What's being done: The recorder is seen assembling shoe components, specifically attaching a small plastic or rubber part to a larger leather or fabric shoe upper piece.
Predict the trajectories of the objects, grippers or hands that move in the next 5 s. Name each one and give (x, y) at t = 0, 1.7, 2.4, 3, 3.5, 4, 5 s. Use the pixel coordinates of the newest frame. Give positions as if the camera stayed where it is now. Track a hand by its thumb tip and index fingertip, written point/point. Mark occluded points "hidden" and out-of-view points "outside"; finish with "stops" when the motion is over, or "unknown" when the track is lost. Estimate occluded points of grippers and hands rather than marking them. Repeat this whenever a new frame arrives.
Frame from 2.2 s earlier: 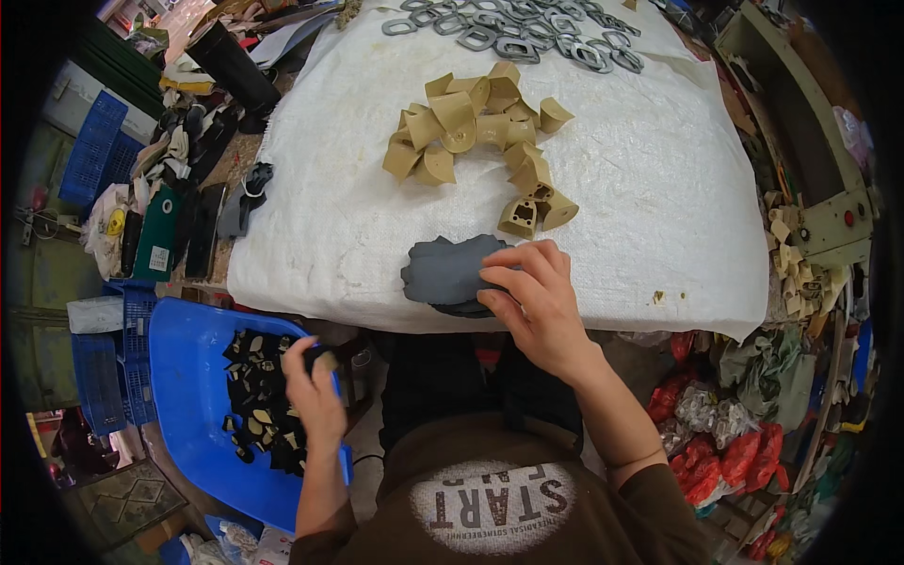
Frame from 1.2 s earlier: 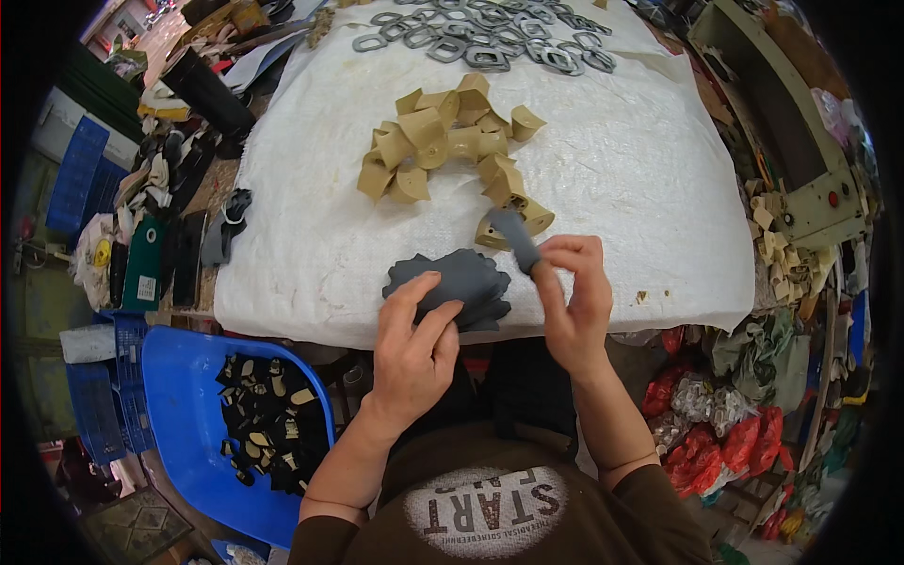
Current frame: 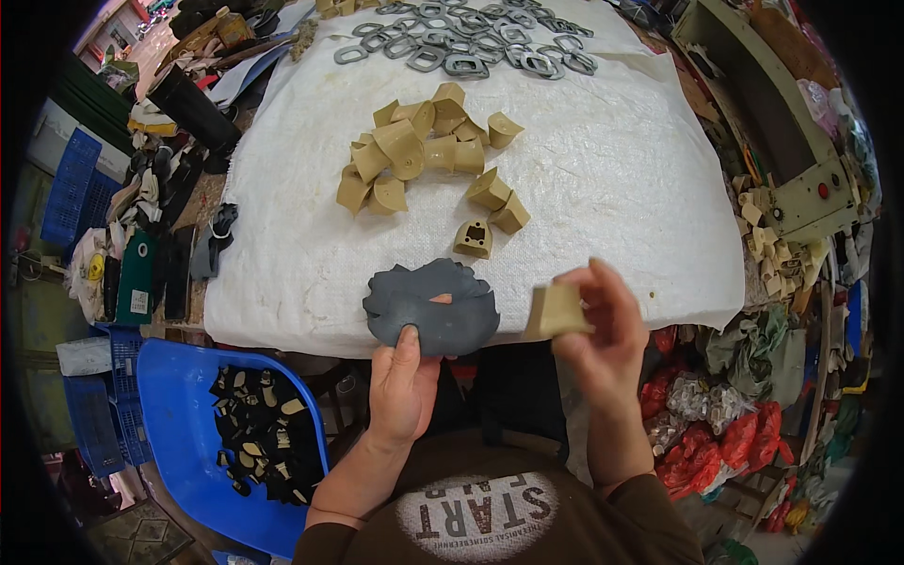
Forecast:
tan plastic heel block: (559, 311) (475, 346) (476, 367) (491, 369) (459, 361) (463, 361) (472, 376)
dark gray leather piece: (431, 309) hidden (500, 376) (509, 372) (477, 355) (481, 364) (498, 363)
left hand: (406, 324)/(437, 296) (464, 361)/(459, 313) (481, 379)/(501, 345) (496, 395)/(473, 379) (459, 370)/(467, 348) (476, 373)/(463, 343) (467, 370)/(478, 321)
right hand: (541, 336)/(566, 274) (489, 372)/(482, 335) (483, 394)/(478, 359) (484, 394)/(487, 352) (487, 419)/(476, 365) (490, 362)/(487, 351) (488, 395)/(467, 337)

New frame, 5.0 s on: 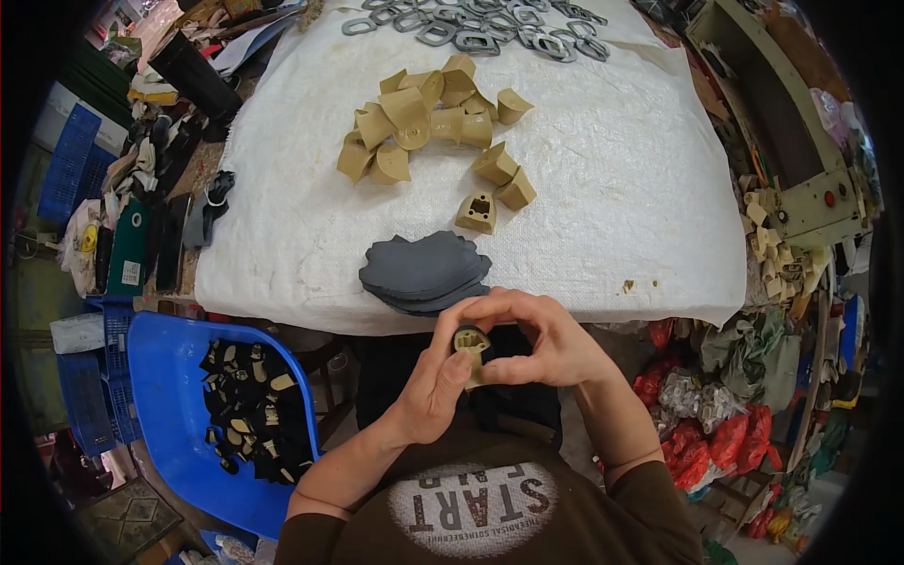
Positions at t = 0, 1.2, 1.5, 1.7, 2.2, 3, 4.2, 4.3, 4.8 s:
tan plastic heel block: (470, 353) (478, 352) (472, 352) (486, 361) (488, 368) (475, 340) (468, 351) (461, 350) (227, 420)
dark gray leather piece: (497, 342) (469, 339) (461, 343) (477, 345) (477, 359) (461, 331) (461, 333) (452, 331) (226, 417)
left hand: (464, 348)/(477, 297) (462, 346)/(485, 313) (467, 354)/(481, 322) (475, 353)/(489, 318) (483, 377)/(498, 321) (472, 350)/(476, 298) (452, 339)/(465, 307) (437, 341)/(453, 312) (238, 412)/(213, 402)
right hand: (485, 375)/(465, 314) (473, 374)/(461, 320) (482, 355)/(452, 329) (492, 332)/(466, 328) (478, 343)/(465, 347) (488, 351)/(467, 298) (472, 350)/(450, 312) (463, 352)/(445, 315) (444, 288)/(441, 266)

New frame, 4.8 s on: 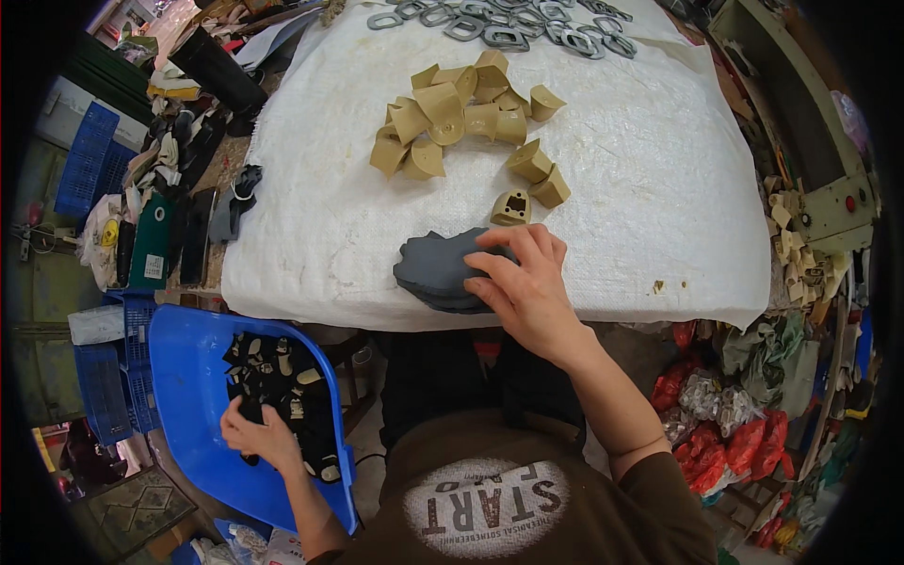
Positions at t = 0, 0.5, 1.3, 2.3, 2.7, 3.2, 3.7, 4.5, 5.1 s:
tan plastic heel block: (511, 209) (511, 209) (509, 210) (516, 347) (516, 354) (520, 342) (511, 321) (517, 351) (527, 357)
dark gray leather piece: (449, 261) (437, 254) (456, 271) (460, 308) (465, 321) (474, 317) (503, 334) (543, 358) (548, 358)
left hand: (263, 406)/(238, 396) (440, 326)/(448, 307) (435, 279)/(467, 250) (457, 324)/(488, 278) (463, 334)/(497, 292) (458, 334)/(479, 288) (499, 338)/(497, 285) (514, 357)/(537, 331) (525, 383)/(508, 367)
right hand: (477, 285)/(475, 263) (468, 262)/(472, 259) (520, 244)/(514, 205) (504, 388)/(536, 313) (503, 388)/(536, 327) (500, 370)/(540, 311) (505, 350)/(520, 308) (505, 394)/(514, 337) (506, 401)/(517, 332)

